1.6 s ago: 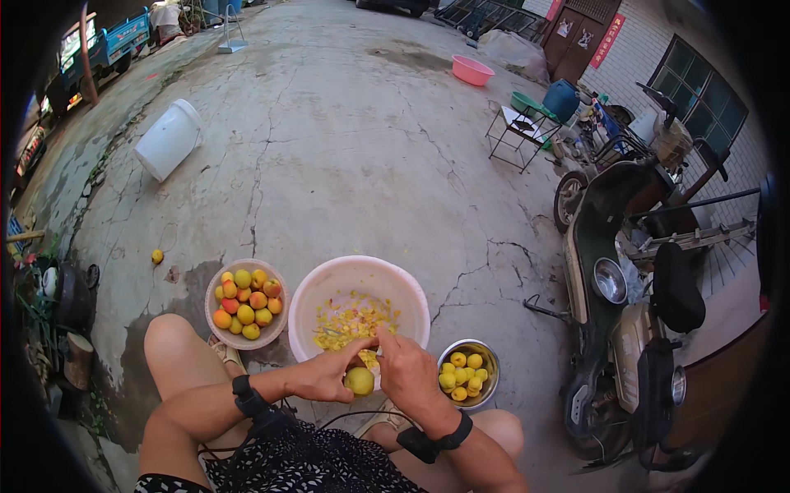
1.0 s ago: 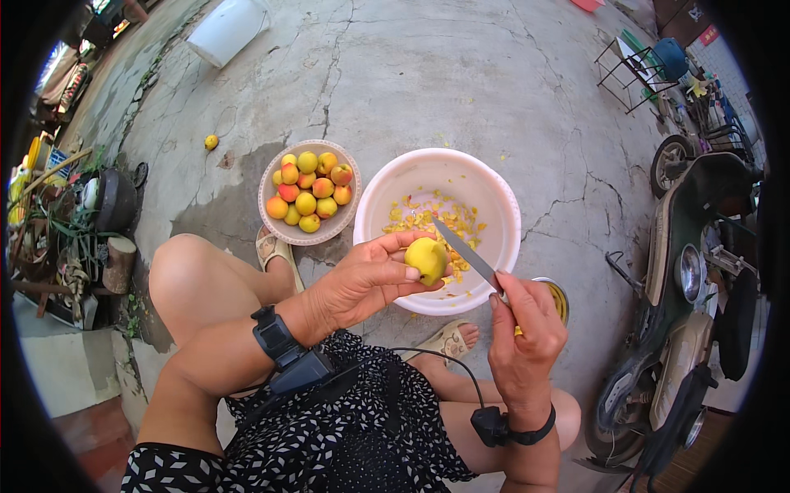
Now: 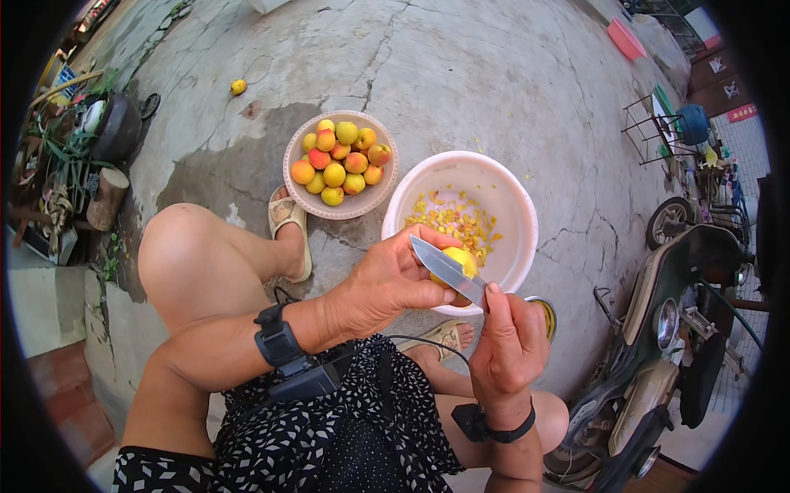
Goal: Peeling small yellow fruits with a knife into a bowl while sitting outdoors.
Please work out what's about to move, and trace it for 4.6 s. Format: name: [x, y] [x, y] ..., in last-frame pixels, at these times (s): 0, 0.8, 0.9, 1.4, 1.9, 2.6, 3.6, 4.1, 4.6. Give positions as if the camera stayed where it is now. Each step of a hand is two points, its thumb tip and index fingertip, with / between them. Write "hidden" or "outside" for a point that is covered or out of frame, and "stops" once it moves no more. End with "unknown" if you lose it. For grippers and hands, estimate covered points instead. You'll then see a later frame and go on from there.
small kitchen knife: [457, 276] [464, 287] [490, 276] [477, 287] [463, 291] [447, 303] [436, 315] [465, 298] [443, 319]
small yellow peach: [454, 267] [459, 293] [460, 293] [463, 297] [465, 271] [471, 289] [469, 297] [467, 288] [469, 295]
left hand: [450, 290]/[453, 242] [453, 320]/[465, 256] [453, 319]/[467, 254] [457, 325]/[469, 259] [458, 276]/[467, 248] [453, 290]/[461, 262] [455, 296]/[463, 267] [460, 311]/[462, 263] [461, 305]/[467, 262]
right hand: [491, 306]/[497, 279] [498, 316]/[503, 293] [508, 309]/[516, 288] [511, 315]/[516, 294] [505, 320]/[512, 294] [489, 335]/[495, 304] [481, 343]/[484, 312] [508, 328]/[511, 304] [493, 340]/[500, 313]

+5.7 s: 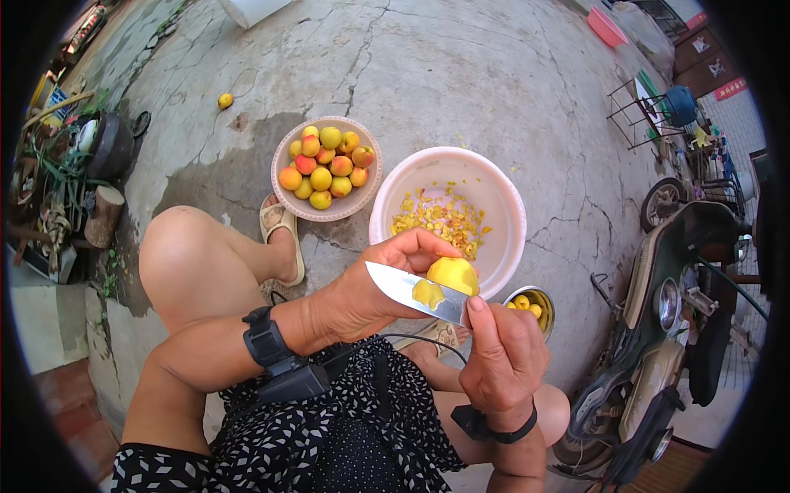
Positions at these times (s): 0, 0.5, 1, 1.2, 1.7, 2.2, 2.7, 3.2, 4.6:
small kitchen knife: [431, 296] [427, 303] [499, 260] [445, 295] [439, 299] [478, 270] [431, 305] [502, 265] [436, 317]
small yellow peach: [452, 281] [451, 285] [446, 290] [450, 281] [451, 283] [450, 298] [450, 285] [450, 294] [449, 296]
left hand: [445, 303]/[455, 252] [447, 310]/[457, 256] [439, 314]/[458, 251] [443, 312]/[456, 249] [446, 322]/[460, 254] [450, 319]/[464, 253] [444, 313]/[453, 253] [438, 330]/[456, 254] [446, 317]/[462, 265]
right hand: [475, 328]/[475, 294] [471, 329]/[476, 297] [510, 302]/[521, 274] [497, 315]/[493, 291] [461, 329]/[487, 293] [496, 312]/[508, 281] [469, 327]/[480, 297] [518, 300]/[526, 275] [469, 334]/[480, 302]

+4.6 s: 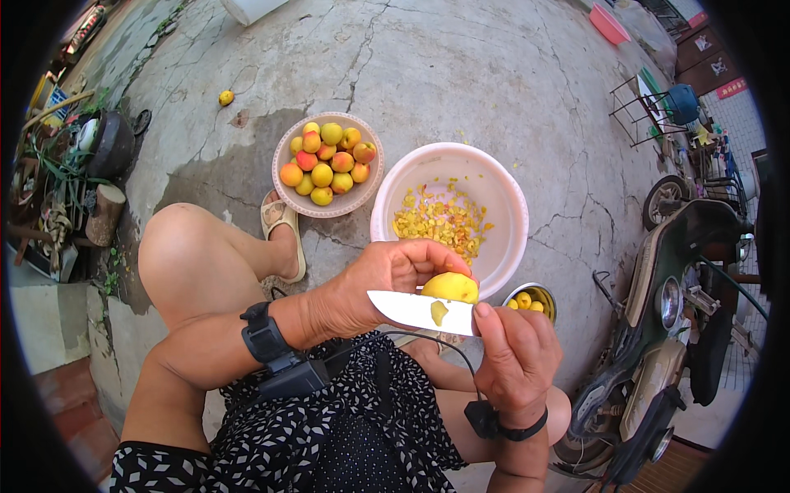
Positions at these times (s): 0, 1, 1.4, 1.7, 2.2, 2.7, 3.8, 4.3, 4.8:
small kitchen knife: [437, 314] [424, 300] [427, 299] [431, 293] [439, 300] [427, 305] [454, 296] [427, 308] [496, 265]
small yellow peach: [451, 293] [448, 265] [448, 273] [448, 276] [447, 277] [453, 275] [451, 278] [451, 286] [451, 292]
left hand: [447, 314]/[463, 261] [440, 260]/[460, 243] [435, 269]/[445, 247] [429, 270]/[442, 250] [433, 278]/[447, 250] [440, 273]/[452, 248] [443, 300]/[454, 248] [445, 286]/[461, 255] [442, 312]/[460, 244]
right hand: [470, 331]/[482, 299] [476, 325]/[475, 294] [478, 324]/[477, 292] [478, 323]/[478, 291] [471, 327]/[484, 293] [477, 329]/[477, 298] [487, 320]/[498, 291] [474, 329]/[478, 300] [495, 306]/[526, 274]

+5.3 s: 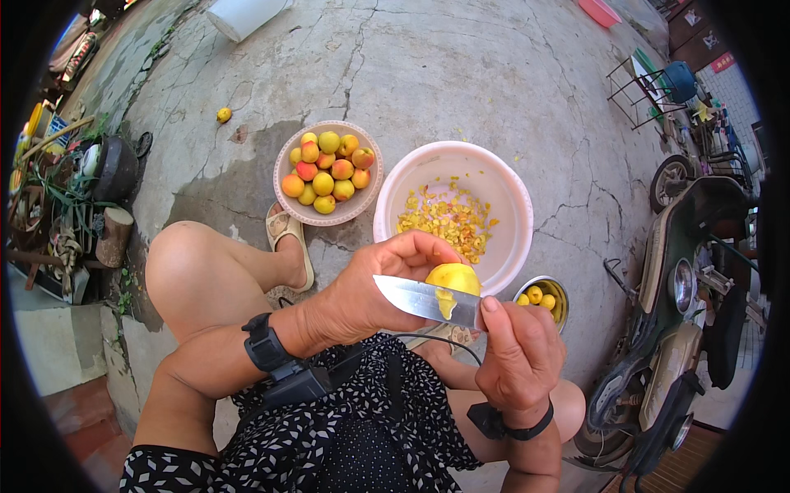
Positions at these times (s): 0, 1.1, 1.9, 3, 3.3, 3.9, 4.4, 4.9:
small kitchen knife: [442, 304] [472, 292] [510, 248] [452, 291] [481, 275] [428, 308] [447, 302] [482, 273]
small yellow peach: [452, 286] [457, 317] [453, 286] [449, 274] stops
left hand: [441, 321]/[453, 254] [439, 338]/[461, 268] [435, 303]/[454, 239] [425, 274]/[452, 242] [428, 284]/[455, 245] [430, 285]/[454, 247] [439, 290]/[454, 250] [435, 293]/[450, 240]
right hand: [490, 326]/[487, 295] [489, 319]/[505, 288] [532, 290]/[538, 264] [491, 321]/[499, 285] [519, 301]/[525, 276] [478, 335]/[478, 302] [481, 332]/[490, 296] [516, 308]/[525, 277]

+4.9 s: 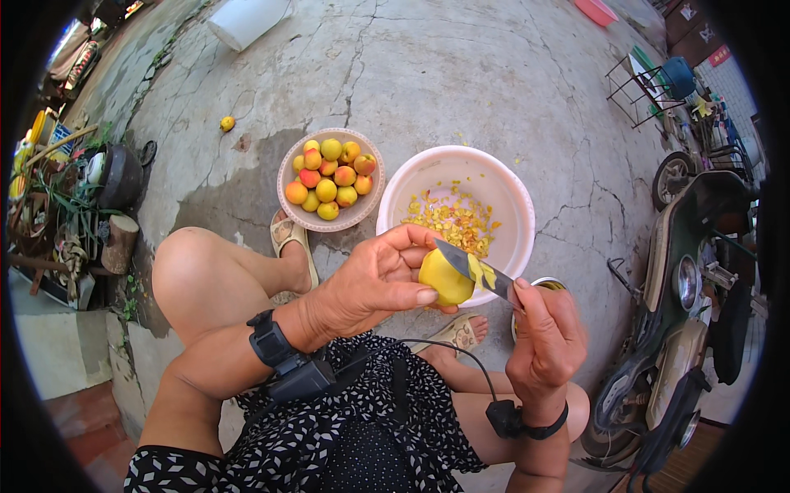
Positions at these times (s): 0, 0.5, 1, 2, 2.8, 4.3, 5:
small kitchen knife: [481, 274] [460, 291] [435, 293] [444, 288] [428, 314] [470, 291] [487, 265]
left hand: [434, 293]/[448, 242] [433, 299]/[448, 246] [442, 302]/[453, 247] [424, 261]/[460, 247] [428, 271]/[466, 258] [432, 301]/[449, 248] [447, 289]/[457, 247]
right hand: [516, 307]/[523, 276] [472, 332]/[505, 284] [487, 325]/[485, 286] [490, 326]/[489, 289] [484, 333]/[482, 303] [501, 318]/[512, 283] [518, 305]/[518, 276]

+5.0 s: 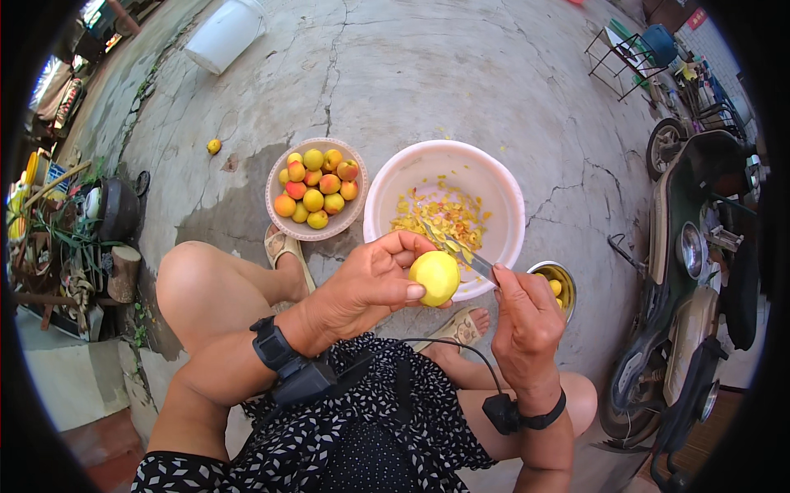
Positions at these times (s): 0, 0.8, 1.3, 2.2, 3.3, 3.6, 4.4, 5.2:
small kitchen knife: [468, 256] [507, 274] [481, 272] [559, 289] [369, 164] [371, 155] [359, 128] [464, 256]
small yellow peach: [433, 277] [445, 280] [460, 295] hidden hidden hidden hidden hidden
red and yellow peach: hidden hidden hidden hidden hidden hidden [344, 157] [382, 241]
left hand: [424, 284]/[434, 241] [448, 289]/[452, 224] [466, 290]/[452, 259] [444, 296]/[442, 276] [237, 186]/[231, 163] [238, 208]/[237, 189] [295, 197]/[286, 149] [379, 228]/[403, 204]
right hand: [506, 294]/[500, 263] [517, 302]/[528, 276] [450, 308]/[456, 290] [540, 292]/[544, 290] [371, 191]/[374, 185] [369, 178]/[367, 162] [350, 175]/[344, 138] [512, 286]/[509, 263]

